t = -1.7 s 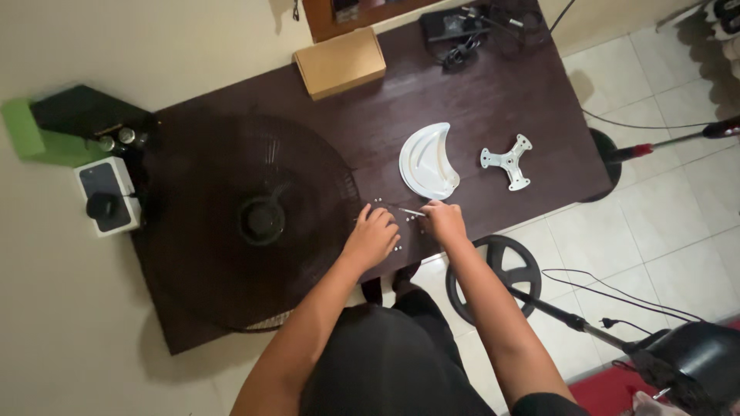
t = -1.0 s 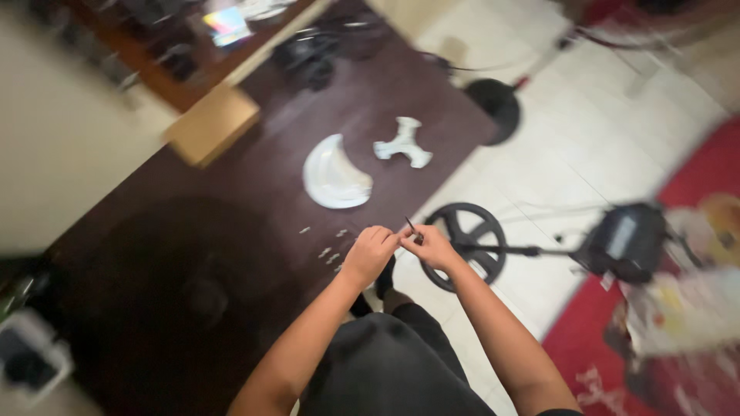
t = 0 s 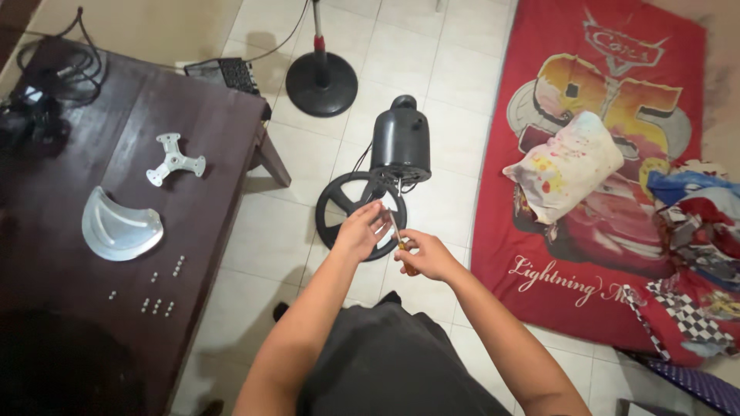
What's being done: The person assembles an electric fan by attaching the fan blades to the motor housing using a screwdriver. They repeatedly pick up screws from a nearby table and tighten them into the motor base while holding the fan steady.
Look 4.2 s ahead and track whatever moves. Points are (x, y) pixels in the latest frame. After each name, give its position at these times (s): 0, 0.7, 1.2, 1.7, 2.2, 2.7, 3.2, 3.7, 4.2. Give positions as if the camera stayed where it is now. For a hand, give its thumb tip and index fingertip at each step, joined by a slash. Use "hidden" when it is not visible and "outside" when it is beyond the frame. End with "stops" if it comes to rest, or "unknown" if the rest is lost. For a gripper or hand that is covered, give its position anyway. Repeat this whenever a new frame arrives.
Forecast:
screwdriver with amber handle: (401, 243) (399, 217) (398, 203) stops
small silver screw: (385, 208) (390, 184) (400, 174) (404, 172) (405, 170) hidden hidden hidden hidden
left hand: (376, 207)/(379, 204) (386, 183)/(390, 185) (398, 172)/(398, 176) (401, 172)/(402, 174) (401, 170)/(402, 174) (389, 167)/(382, 149) (394, 161)/(395, 151) (398, 162)/(395, 155) (400, 167)/(396, 155)
right hand: (398, 254)/(394, 240) (391, 229)/(396, 212) (393, 206)/(400, 207) (394, 203)/(400, 204) (396, 201)/(401, 203) (404, 198)/(399, 197) (396, 202)/(404, 202) (405, 201)/(401, 204) (409, 199)/(400, 203)

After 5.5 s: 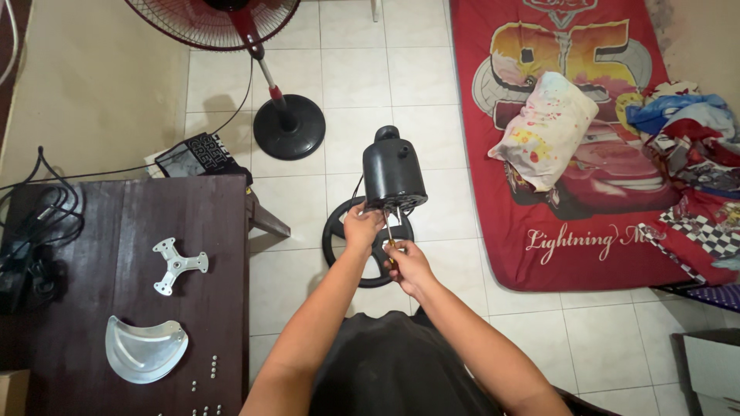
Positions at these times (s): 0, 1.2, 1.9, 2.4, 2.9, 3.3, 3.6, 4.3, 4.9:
screwdriver with amber handle: (391, 244) (390, 245) (393, 241) (394, 240) (428, 225) (444, 223) (405, 219) (395, 220) (395, 220)
left hand: (379, 213)/(371, 203) (375, 212)/(371, 203) (373, 210)/(369, 203) (378, 209)/(363, 203) (351, 233)/(355, 235) (359, 223)/(352, 227) (376, 211)/(371, 210) (369, 205)/(375, 217) (366, 205)/(372, 218)
right hand: (386, 245)/(391, 247) (392, 242)/(391, 246) (400, 234)/(390, 240) (399, 235)/(389, 243) (423, 228)/(419, 239) (426, 220)/(431, 221) (393, 220)/(399, 216) (386, 215)/(387, 208) (385, 216)/(387, 211)

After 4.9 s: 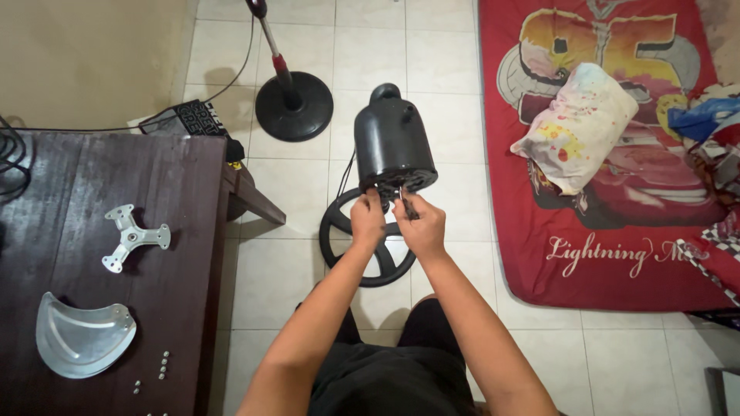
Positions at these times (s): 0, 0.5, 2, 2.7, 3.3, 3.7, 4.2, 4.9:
screwdriver with amber handle: (408, 207) (408, 209) (407, 211) (402, 220) (396, 280) (393, 283) (393, 284) (399, 286)
left hand: (373, 187)/(378, 205) (373, 186)/(381, 204) (376, 184)/(378, 205) (362, 216)/(368, 231) (346, 252)/(350, 249) (346, 252)/(356, 266) (362, 262)/(368, 252) (361, 249)/(368, 243)
right hand: (396, 201)/(400, 194) (395, 202)/(401, 193) (396, 205)/(401, 197) (387, 217)/(396, 202) (382, 287)/(387, 289) (382, 291)/(388, 295) (381, 292)/(387, 296) (391, 286)/(386, 298)

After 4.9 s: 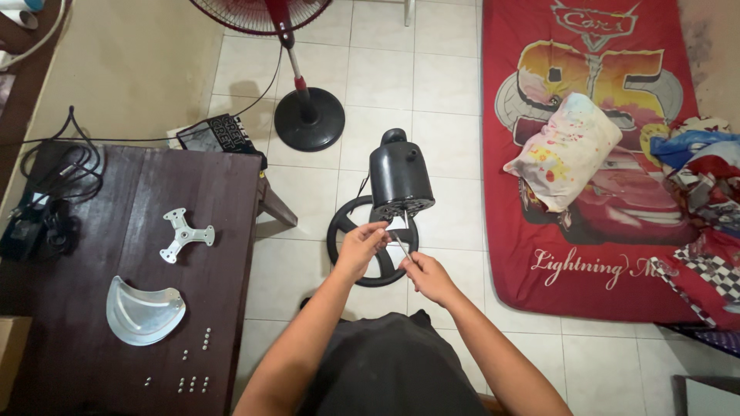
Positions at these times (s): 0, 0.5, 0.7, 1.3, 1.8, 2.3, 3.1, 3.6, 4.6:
screwdriver with amber handle: (412, 260) (406, 257) (403, 255) (402, 256) (403, 246) stops
small silver screw: (388, 231) (389, 228) (386, 227) (389, 227) (398, 214) (399, 210) hidden hidden hidden
left hand: (381, 231)/(387, 227) (382, 228)/(388, 226) (380, 229)/(387, 226) (383, 228)/(390, 228) (395, 215)/(399, 216) (395, 212)/(397, 215) (371, 193)/(371, 197) (390, 181)/(389, 190) (396, 184)/(385, 197)
right hand: (405, 260)/(401, 270) (405, 263)/(398, 264) (402, 265)/(394, 259) (401, 262)/(392, 252) (401, 248)/(393, 248) (400, 243)/(396, 247) (392, 247)/(400, 247) (403, 243)/(394, 246) (404, 244)/(395, 247)

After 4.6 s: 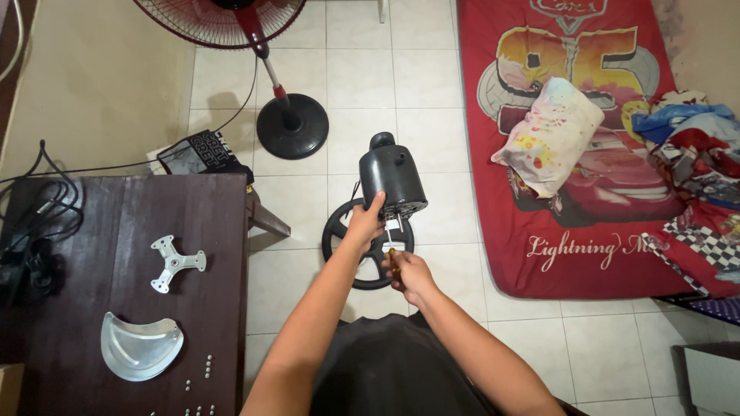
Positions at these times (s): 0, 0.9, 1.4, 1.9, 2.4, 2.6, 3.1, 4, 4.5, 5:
screwdriver with amber handle: (392, 254) (391, 252) (394, 250) (394, 251) (391, 250) (391, 249) (392, 248) (395, 245) (396, 244) (395, 239)
left hand: (381, 194)/(372, 207) (379, 193)/(375, 207) (378, 193)/(374, 207) (379, 192)/(375, 206) (378, 193)/(373, 206) (377, 192)/(374, 205) (376, 193)/(373, 206) (380, 192)/(353, 168) (388, 202)/(374, 173) (388, 200)/(372, 174)
right hand: (396, 252)/(388, 256) (397, 254)/(390, 257) (397, 248)/(388, 255) (400, 249)/(390, 253) (397, 251)/(390, 254) (388, 252)/(391, 255) (394, 252)/(394, 255) (389, 249)/(392, 251) (398, 240)/(388, 244) (392, 238)/(387, 237)

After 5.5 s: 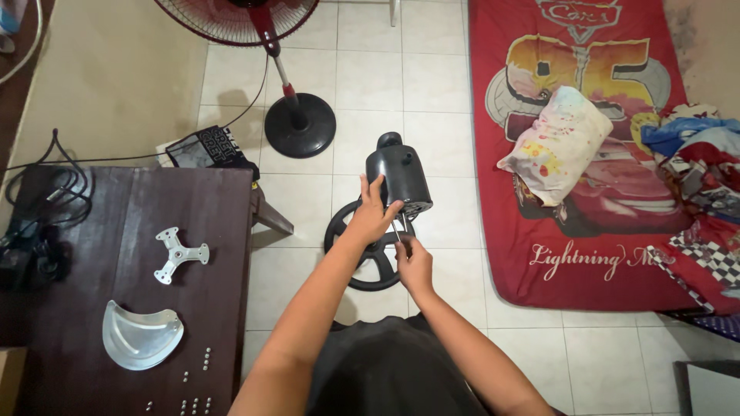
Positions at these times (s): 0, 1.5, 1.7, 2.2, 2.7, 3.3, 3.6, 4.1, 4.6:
screwdriver with amber handle: (402, 244) (402, 243) (403, 239) (401, 241) (402, 245) (403, 237) (402, 237) (388, 255) (289, 318)
left hand: (399, 203)/(380, 174) (395, 203)/(383, 172) (394, 203)/(384, 171) (385, 200)/(384, 175) (386, 201)/(384, 175) (386, 202)/(384, 175) (388, 201)/(385, 175) (362, 229)/(343, 204) (289, 361)/(279, 350)
right hand: (398, 244)/(400, 241) (401, 240)/(396, 241) (399, 238)/(401, 229) (402, 238)/(396, 233) (403, 237)/(396, 240) (399, 235)/(397, 222) (398, 233)/(391, 227) (384, 253)/(380, 263) (287, 323)/(290, 328)

